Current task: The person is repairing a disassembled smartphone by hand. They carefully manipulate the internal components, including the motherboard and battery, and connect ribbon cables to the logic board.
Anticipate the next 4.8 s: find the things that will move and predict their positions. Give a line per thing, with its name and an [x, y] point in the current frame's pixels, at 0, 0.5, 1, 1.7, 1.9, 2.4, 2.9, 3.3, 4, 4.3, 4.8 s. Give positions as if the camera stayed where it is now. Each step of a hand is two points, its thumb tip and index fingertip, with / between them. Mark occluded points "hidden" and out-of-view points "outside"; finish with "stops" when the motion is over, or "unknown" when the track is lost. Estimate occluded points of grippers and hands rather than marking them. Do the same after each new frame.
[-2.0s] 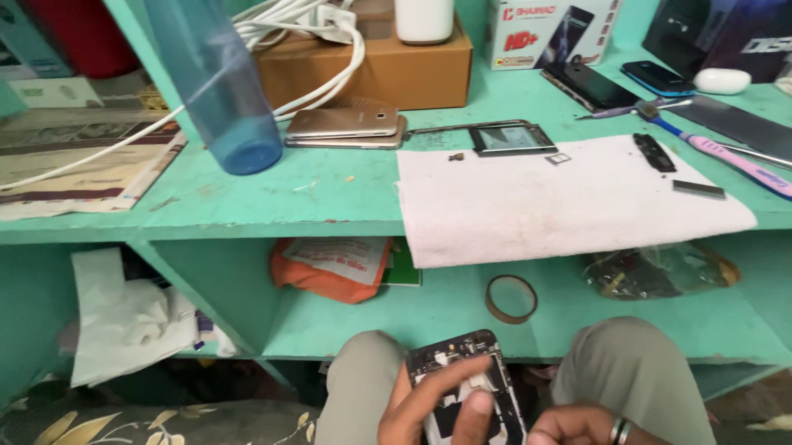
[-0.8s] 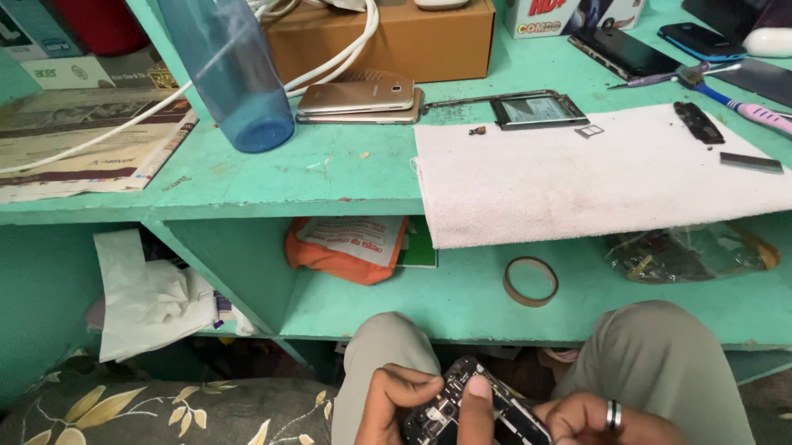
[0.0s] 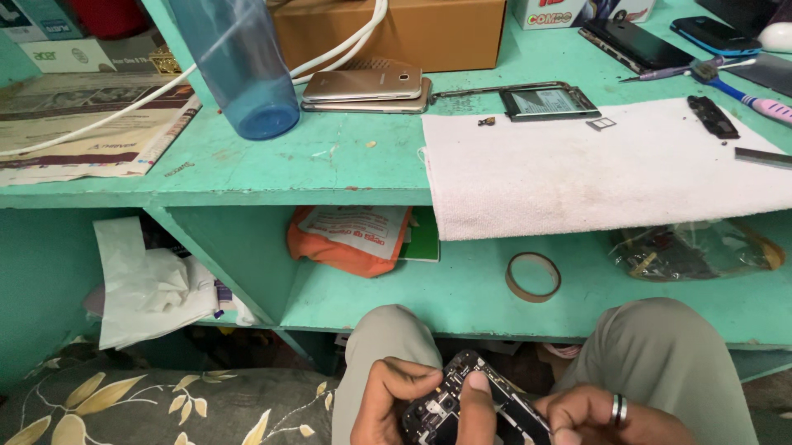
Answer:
left hand: [469, 372]/[436, 395] [466, 368]/[425, 388] [471, 366]/[422, 389] [462, 365]/[421, 384] [462, 365]/[424, 391] [465, 372]/[420, 388] [468, 375]/[421, 386] [469, 376]/[419, 382] [480, 382]/[424, 392] [471, 374]/[400, 379] [478, 382]/[415, 399]
right hand: [561, 429]/[562, 430] [560, 418]/[563, 415] [564, 418]/[564, 411] [576, 436]/[567, 409] [570, 434]/[559, 410] [582, 442]/[560, 416] outside/[558, 417] outside/[559, 423] outside/[561, 434] [569, 431]/[553, 412] [568, 389]/[555, 389]

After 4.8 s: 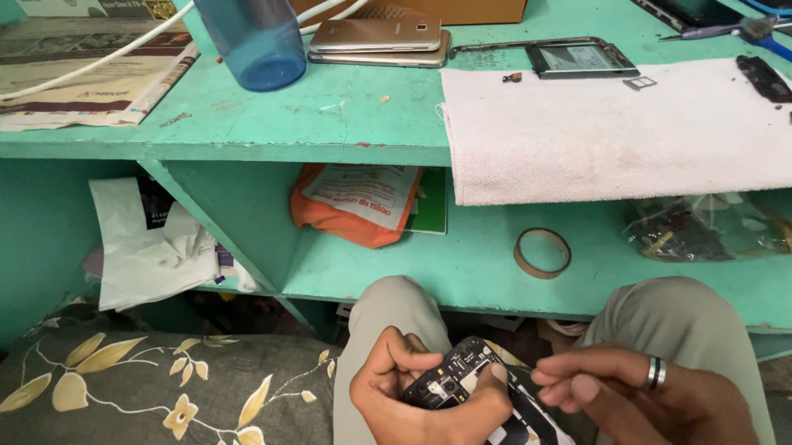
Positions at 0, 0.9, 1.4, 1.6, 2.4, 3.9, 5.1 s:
disassembled smartphone with exposed motherboard: [497, 410] [501, 413] [506, 416] [508, 422] [511, 442] [443, 430] [513, 442]
left hand: [492, 364]/[424, 381] [494, 366]/[461, 370] [504, 373]/[463, 369] [513, 378]/[471, 375] [523, 398]/[470, 400] [425, 358]/[401, 360] [523, 407]/[541, 392]
right hand: [582, 373]/[568, 373] [543, 386]/[537, 365] [551, 388]/[546, 369] [558, 397]/[550, 374] [557, 415]/[554, 392] outside/[561, 443] [647, 407]/[651, 385]

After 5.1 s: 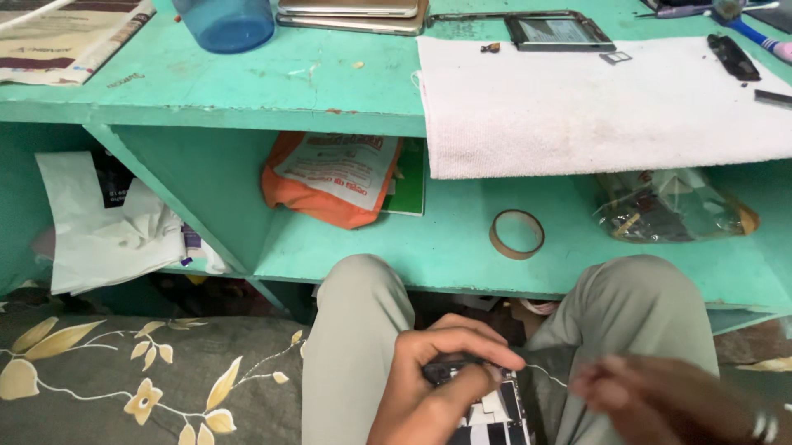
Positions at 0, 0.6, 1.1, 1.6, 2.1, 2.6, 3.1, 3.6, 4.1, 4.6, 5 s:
disassembled smartphone with exposed motherboard: [483, 420] [483, 422] [485, 425] [484, 423] [474, 419] [486, 414] [480, 420] [471, 405] [475, 412] stops
left hand: [493, 386]/[510, 370] [504, 373]/[476, 353] [502, 377]/[495, 375] [497, 389]/[480, 353] [486, 361]/[488, 357] [494, 346]/[497, 341] [487, 348]/[486, 343] [468, 376]/[471, 332] [474, 384]/[484, 351] [488, 384]/[487, 355] [488, 379]/[486, 351]
right hand: [611, 383]/[614, 362] [545, 418]/[548, 421] [533, 398]/[539, 388] [582, 412]/[542, 406] [575, 387]/[598, 367] [566, 342]/[547, 345] [578, 331]/[562, 330] [527, 431]/[543, 438] [529, 414]/[546, 437] [531, 406]/[548, 430] [530, 415]/[548, 423]

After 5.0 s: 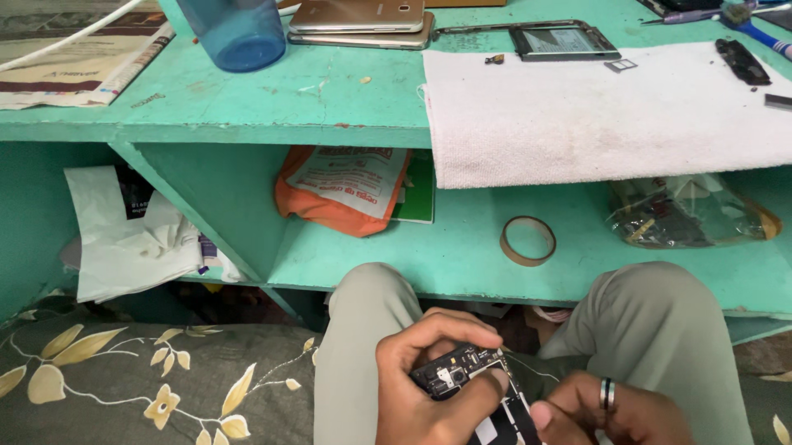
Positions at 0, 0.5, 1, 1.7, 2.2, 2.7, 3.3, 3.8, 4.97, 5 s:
disassembled smartphone with exposed motherboard: [488, 413] [486, 412] [490, 413] [494, 420] [496, 422] [497, 420] [501, 422] [497, 423] [492, 421] [491, 421]
left hand: [497, 379]/[494, 351] [500, 381]/[493, 353] [512, 385]/[497, 353] [522, 388]/[498, 357] [530, 387]/[498, 352] [528, 393]/[497, 357] [528, 399]/[502, 360] [523, 405]/[500, 361] [527, 398]/[491, 357] [524, 395]/[493, 360]
right hand: [543, 418]/[561, 426] [530, 409]/[556, 421] [534, 413]/[558, 424] [547, 385]/[540, 369] [547, 390]/[539, 376] [546, 391]/[540, 374] [548, 396]/[538, 378] [543, 398]/[533, 371] [547, 385]/[539, 373] [548, 386]/[541, 374]

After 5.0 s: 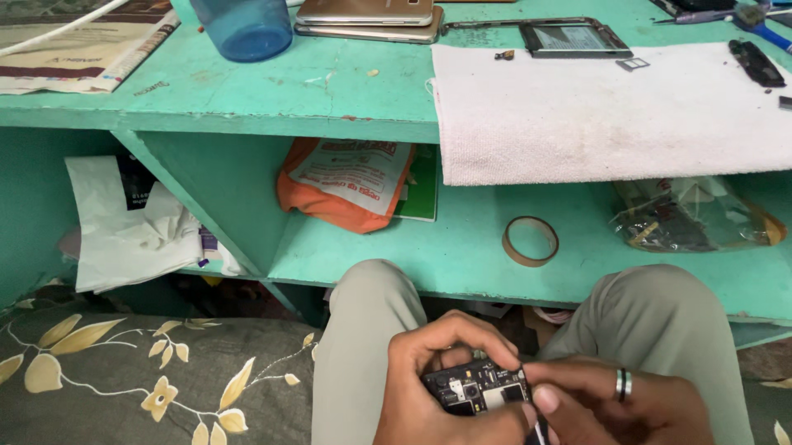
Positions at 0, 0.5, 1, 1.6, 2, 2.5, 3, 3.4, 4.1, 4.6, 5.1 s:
disassembled smartphone with exposed motherboard: [493, 423] [501, 428] [502, 430] [504, 430] [501, 407] [526, 357] [628, 137] [592, 108] [550, 126] [570, 143] [570, 143]
left hand: [528, 396]/[497, 361] [549, 395]/[536, 386] [546, 401]/[535, 391] [548, 395]/[542, 382] [565, 392]/[549, 383] [595, 321]/[584, 317] [611, 39]/[614, 10] [518, 41]/[513, 11] [473, 43]/[501, 48] [493, 58]/[505, 69] [499, 54]/[508, 63]
right hand: [550, 389]/[543, 377] [563, 371]/[561, 361] [559, 376]/[557, 368] [557, 373]/[559, 351] [565, 373]/[566, 354] [591, 320]/[594, 312] [716, 136]/[717, 118] [588, 81]/[572, 77] [539, 109]/[536, 106] [549, 123]/[546, 120] [543, 107]/[541, 99]

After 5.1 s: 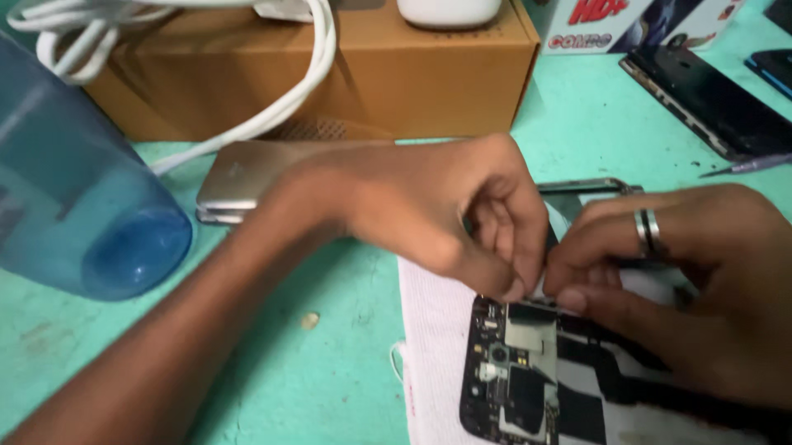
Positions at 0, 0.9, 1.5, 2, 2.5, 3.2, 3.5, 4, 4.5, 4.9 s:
left hand: [508, 298]/[521, 296] [518, 300]/[508, 298] [510, 393]/[502, 313] [503, 394]/[482, 305] [513, 383]/[454, 307] [508, 295]/[513, 294] [516, 297]/[510, 298] [511, 301]/[496, 297] [509, 305]/[500, 297] [523, 306]/[506, 296]
right hand: [570, 308]/[566, 297] [574, 291]/[570, 277] [576, 278]/[580, 266] [596, 287]/[600, 278] [557, 292]/[556, 289] [562, 316]/[546, 299] [565, 316]/[552, 302] [560, 319]/[554, 306] [558, 320]/[556, 308] [558, 320]/[550, 310]

